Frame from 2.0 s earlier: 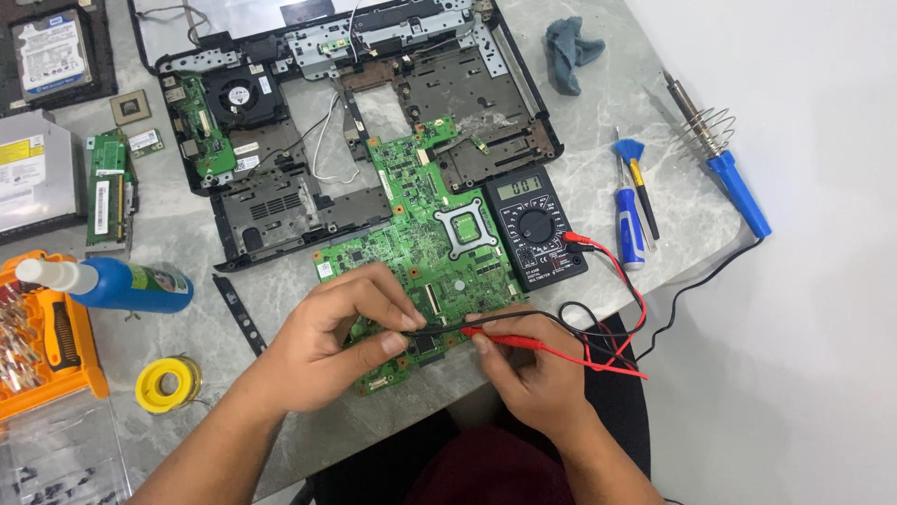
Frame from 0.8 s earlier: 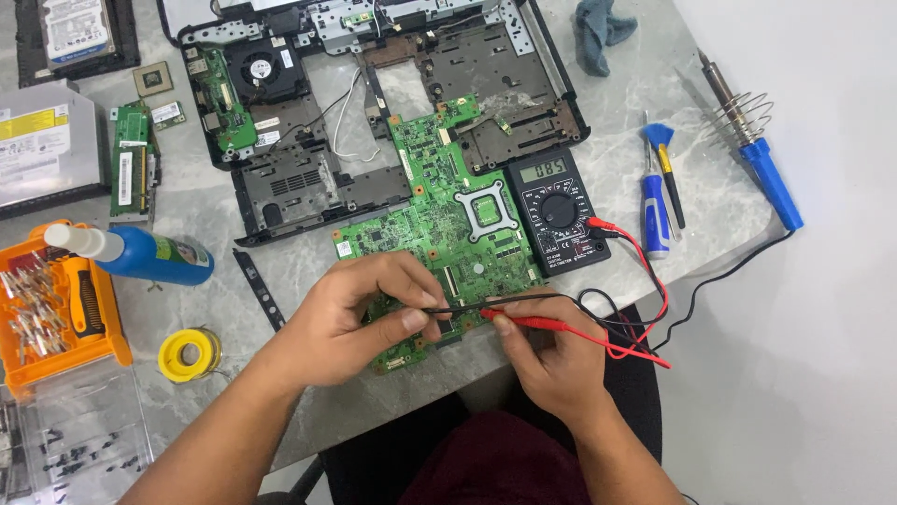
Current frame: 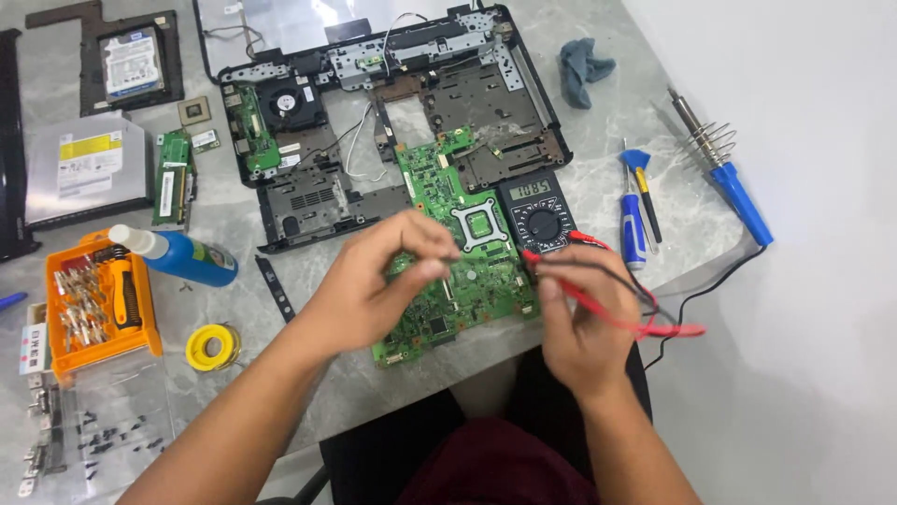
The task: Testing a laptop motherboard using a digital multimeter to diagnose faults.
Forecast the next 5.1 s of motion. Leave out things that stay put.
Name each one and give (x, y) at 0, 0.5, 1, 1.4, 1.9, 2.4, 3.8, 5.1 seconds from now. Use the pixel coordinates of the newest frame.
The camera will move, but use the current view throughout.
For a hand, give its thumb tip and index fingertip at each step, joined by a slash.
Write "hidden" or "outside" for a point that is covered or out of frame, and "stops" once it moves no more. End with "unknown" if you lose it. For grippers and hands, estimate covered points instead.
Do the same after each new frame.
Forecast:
black multimeter probe: (448, 264) (454, 234) (454, 226) (458, 229) stops
red multimeter probe: (568, 288) (543, 255) (533, 253) stops
left hand: (439, 265)/(445, 263) (430, 235)/(432, 232) (424, 232)/(423, 231) (429, 235)/(427, 235) stops
right hand: (547, 273)/(540, 268) (527, 250)/(535, 242) (524, 247)/(527, 244) (526, 245)/(524, 243) stops

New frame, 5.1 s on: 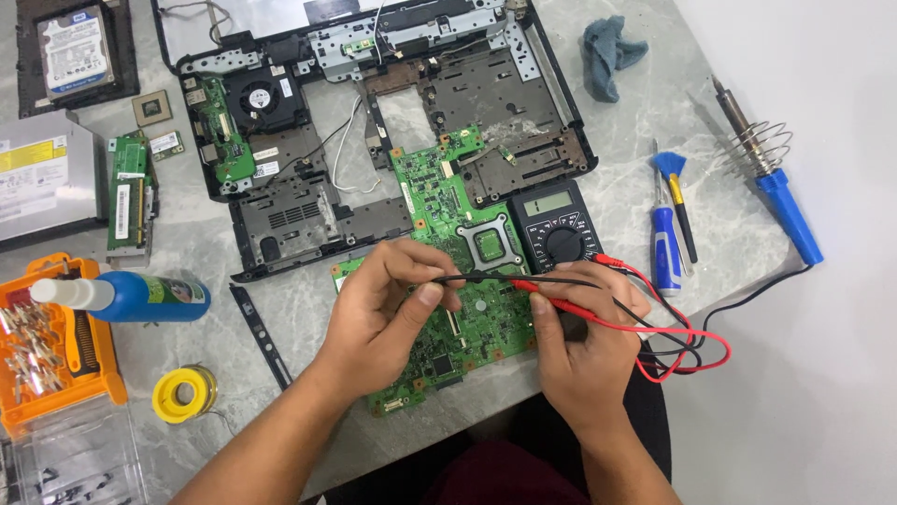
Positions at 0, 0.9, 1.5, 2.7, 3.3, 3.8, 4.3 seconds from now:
red multimeter probe: (554, 300) (554, 301) (563, 330) (553, 326) stops
right hand: (539, 292)/(537, 287) (539, 291)/(538, 288) (549, 315)/(555, 317) (537, 311)/(545, 313) (532, 312)/(535, 318) stops

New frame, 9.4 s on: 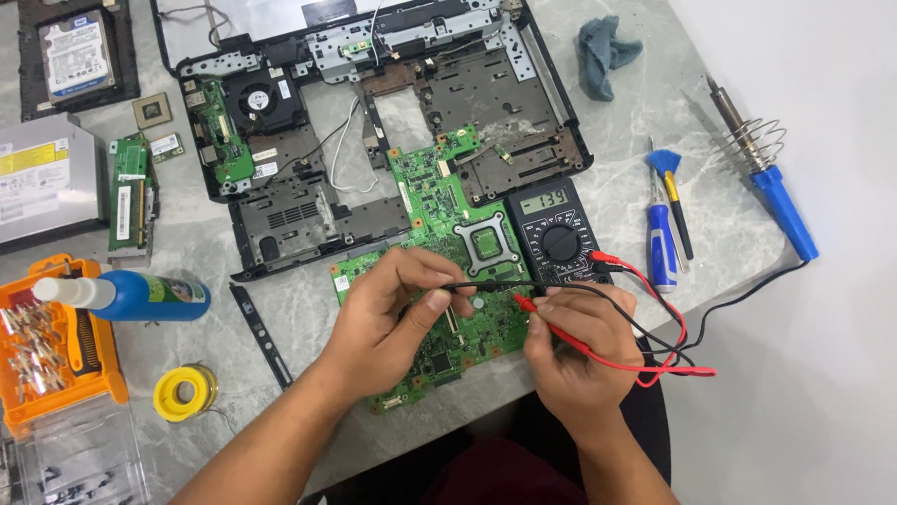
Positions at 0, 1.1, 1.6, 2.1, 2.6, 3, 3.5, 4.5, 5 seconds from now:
black multimeter probe: (474, 286) (474, 287) (475, 291) (474, 287) (476, 289) (481, 296) (489, 309) (496, 313) (497, 311)
red multimeter probe: (554, 325) (554, 326) (585, 302) (559, 274) stops
left hand: (440, 296)/(440, 292) (441, 295)/(439, 293) (438, 303)/(439, 299) (445, 301)/(443, 299) (446, 304)/(446, 300) (452, 310)/(450, 308) (465, 326)/(466, 322) (477, 350)/(475, 343) (477, 347)/(476, 340)
right hand: (537, 310)/(542, 311) (536, 308)/(543, 313) (563, 290)/(563, 286) (538, 271)/(534, 276) (536, 268)/(533, 273) (536, 269)/(531, 277) (532, 268)/(529, 279) (539, 266)/(534, 277) (539, 265)/(540, 279)

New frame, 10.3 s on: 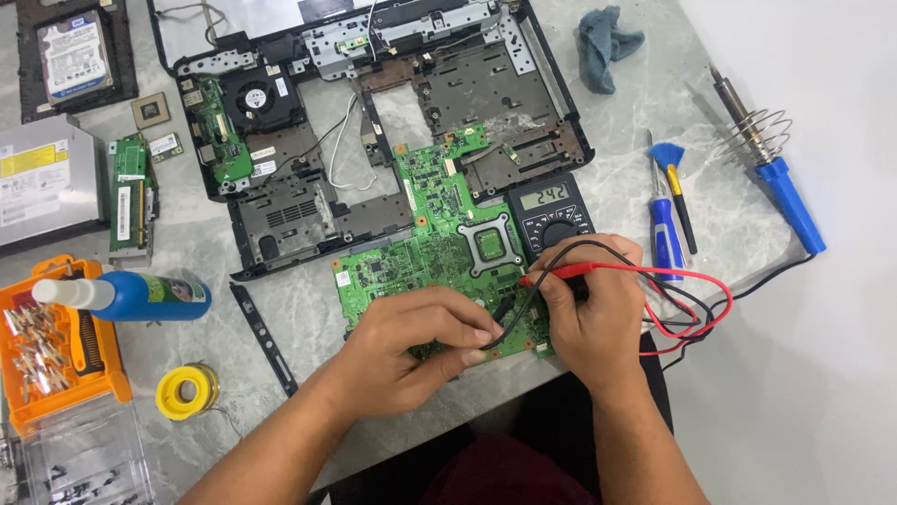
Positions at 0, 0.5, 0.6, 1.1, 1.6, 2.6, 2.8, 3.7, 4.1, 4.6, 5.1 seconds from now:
black multimeter probe: (502, 314) (501, 313) (503, 312) (505, 313) (506, 313) (506, 313) (505, 313) (362, 258) (376, 253) (335, 247) (322, 239)
red multimeter probe: (561, 272) (562, 272) (563, 272) (561, 273) (562, 273) (563, 272) (563, 272) (537, 439) (603, 446) (525, 372) (413, 314)
left hand: (482, 350)/(482, 346) (481, 351)/(478, 344) (481, 352)/(481, 347) (485, 351)/(485, 347) (485, 351)/(483, 349) (485, 354)/(485, 349) (487, 353)/(483, 349) (320, 236)/(316, 223) (321, 229)/(318, 212) (292, 205)/(303, 193) (300, 194)/(295, 193)
right hand: (545, 266)/(536, 281) (551, 265)/(538, 275) (553, 264)/(541, 276) (549, 268)/(544, 278) (551, 266)/(541, 280) (552, 268)/(542, 276) (553, 266)/(541, 279) (505, 436)/(508, 416) (591, 432)/(580, 420) (528, 376)/(544, 367) (408, 316)/(401, 309)

